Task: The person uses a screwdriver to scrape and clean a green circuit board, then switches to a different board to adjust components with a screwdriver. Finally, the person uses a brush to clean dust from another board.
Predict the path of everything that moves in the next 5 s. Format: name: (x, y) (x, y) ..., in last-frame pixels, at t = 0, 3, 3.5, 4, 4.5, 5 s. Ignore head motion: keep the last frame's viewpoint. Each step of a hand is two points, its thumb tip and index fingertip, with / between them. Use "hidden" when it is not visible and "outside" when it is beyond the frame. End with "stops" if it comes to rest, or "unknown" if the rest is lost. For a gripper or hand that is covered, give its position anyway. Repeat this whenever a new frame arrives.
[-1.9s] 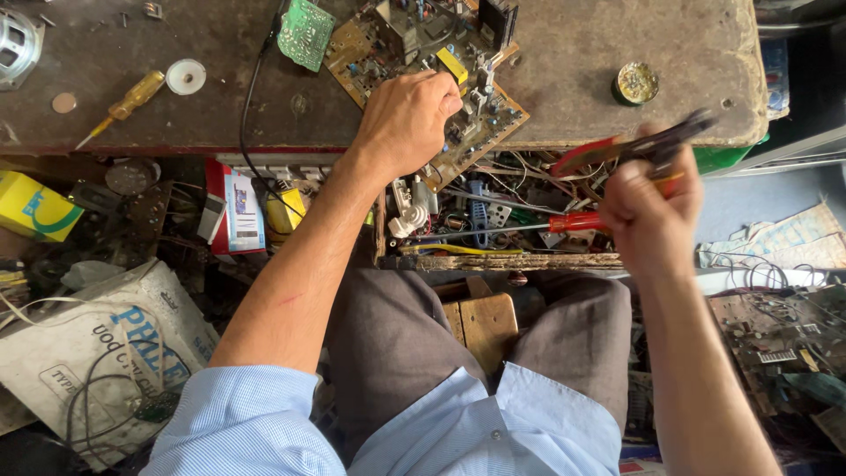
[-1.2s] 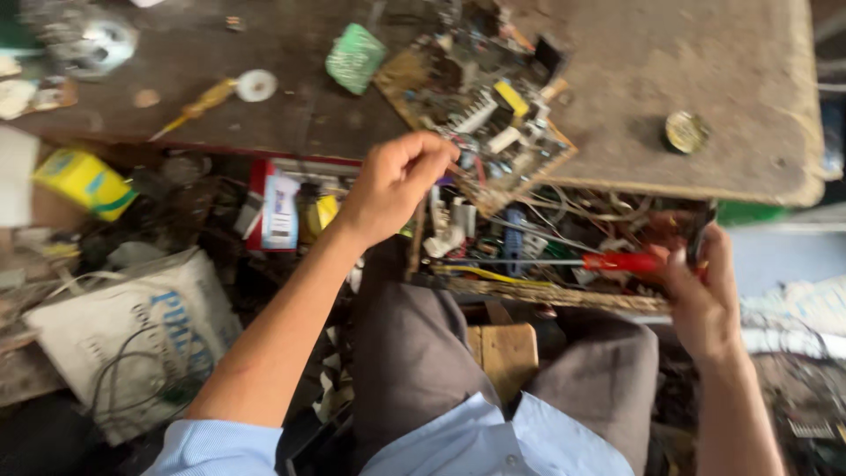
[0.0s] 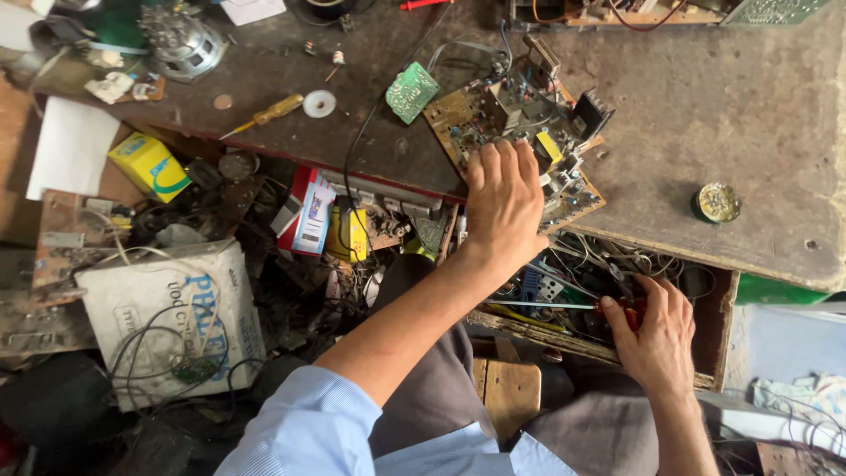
brown circuit board with yellow transformer and heat sinks: (518, 139) (19, 345) (37, 355) (54, 365) (72, 375) (72, 375)
left hand: (540, 244)/(513, 138) (77, 354)/outside unknown

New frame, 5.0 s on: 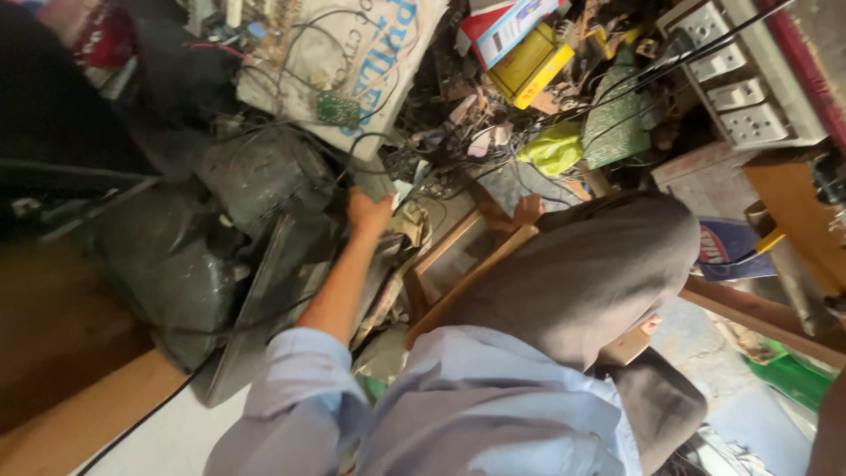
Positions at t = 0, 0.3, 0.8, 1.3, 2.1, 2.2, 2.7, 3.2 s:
large dusty green and brown circuit board: (370, 177) (373, 180) (377, 173) (398, 185) (430, 193) (426, 198) (411, 206) (401, 173)
left hand: (395, 187)/(364, 181) (375, 185)/(363, 190) (370, 177)/(361, 179) (403, 191)/(403, 208) (426, 214)/(416, 220) (421, 225)/(410, 231) (417, 245)/(407, 249) (385, 181)/(380, 204)
right hand: (763, 373)/(787, 378) (759, 383)/(783, 387) (781, 395)/(806, 398) (799, 414)/(823, 416) (781, 417)/(775, 431) (779, 419)/(778, 434) (770, 377)/(771, 388) (624, 278)/(642, 292)

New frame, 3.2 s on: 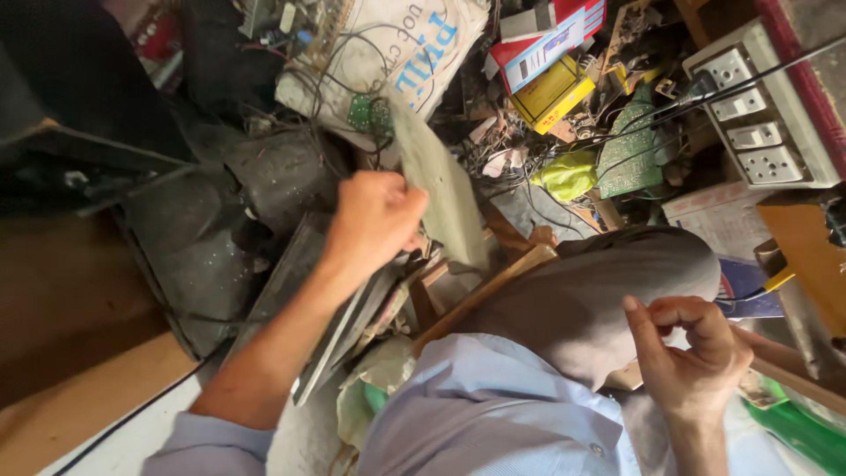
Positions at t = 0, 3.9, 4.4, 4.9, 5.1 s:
large dusty green and brown circuit board: (436, 185) hidden hidden (305, 46) (319, 36)
right hand: (641, 306)/(659, 321) outside outside unknown

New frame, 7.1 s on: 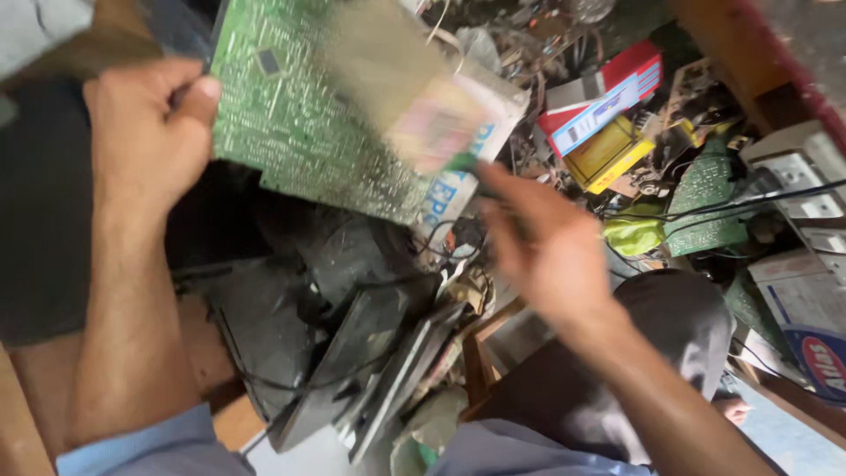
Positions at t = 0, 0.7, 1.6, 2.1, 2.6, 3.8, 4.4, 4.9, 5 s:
large dusty green and brown circuit board: (324, 112) (328, 93) (380, 184) (423, 267) (425, 272) (413, 276) (426, 272) stops
green-handled paintbrush: (426, 122) (403, 116) (705, 267) (564, 256) (509, 48) (506, 281) (499, 274) (576, 201) (564, 206)
left hand: (209, 85)/(208, 76) (208, 59)/(205, 46) (315, 215)/(304, 220) (405, 367)/(406, 351) (408, 378)/(407, 363) (397, 372)/(394, 364) (413, 373)/(410, 368) stops
right hand: (498, 229)/(496, 195) (459, 197)/(458, 168) (678, 326)/(718, 293) (665, 310)/(672, 262) (602, 56)/(603, 25) (526, 312)/(544, 302) (535, 325)/(541, 309) (640, 267)/(675, 230) (634, 271)/(669, 230)

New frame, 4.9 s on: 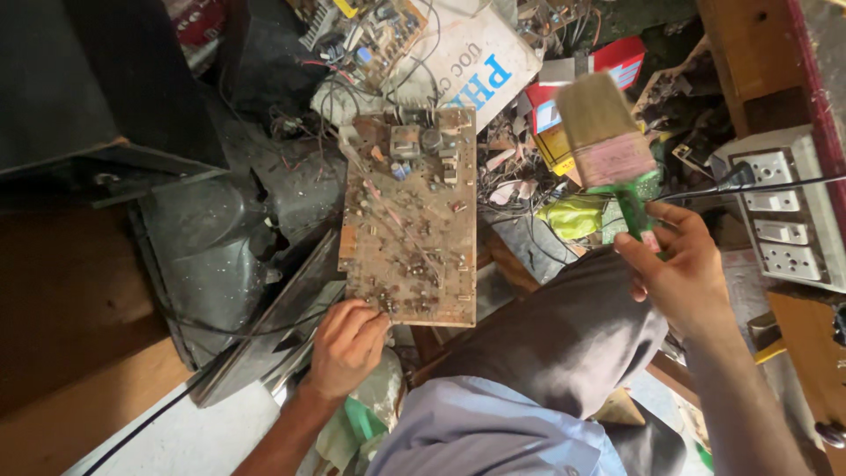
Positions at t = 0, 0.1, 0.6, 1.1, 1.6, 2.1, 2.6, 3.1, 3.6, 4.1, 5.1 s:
large dusty green and brown circuit board: (411, 218) (411, 218) (410, 219) (426, 215) (423, 214) (418, 210) (427, 204) (429, 204) (438, 216) (443, 214) (439, 227)
green-handled paintbrush: (613, 159) (604, 161) (479, 157) (530, 214) (556, 188) (553, 164) (588, 121) (593, 105) (591, 164) (590, 205) (589, 150)
left hand: (383, 325)/(385, 317) (384, 325)/(386, 317) (384, 326)/(385, 317) (406, 327)/(406, 314) (333, 170)/(328, 196) (327, 113)/(329, 133) (263, 117)/(276, 138) (278, 154)/(284, 166) (341, 234)/(335, 227) (442, 261)/(438, 238) (467, 329)/(457, 295)
right hand: (620, 239)/(649, 211) (616, 242)/(646, 210) (536, 204)/(534, 183) (519, 287)/(527, 291) (502, 288)/(521, 272) (479, 270)/(504, 250) (501, 241)/(527, 219) (508, 227)/(531, 204) (520, 264)/(540, 245) (525, 279)/(546, 270) (588, 248)/(594, 228)

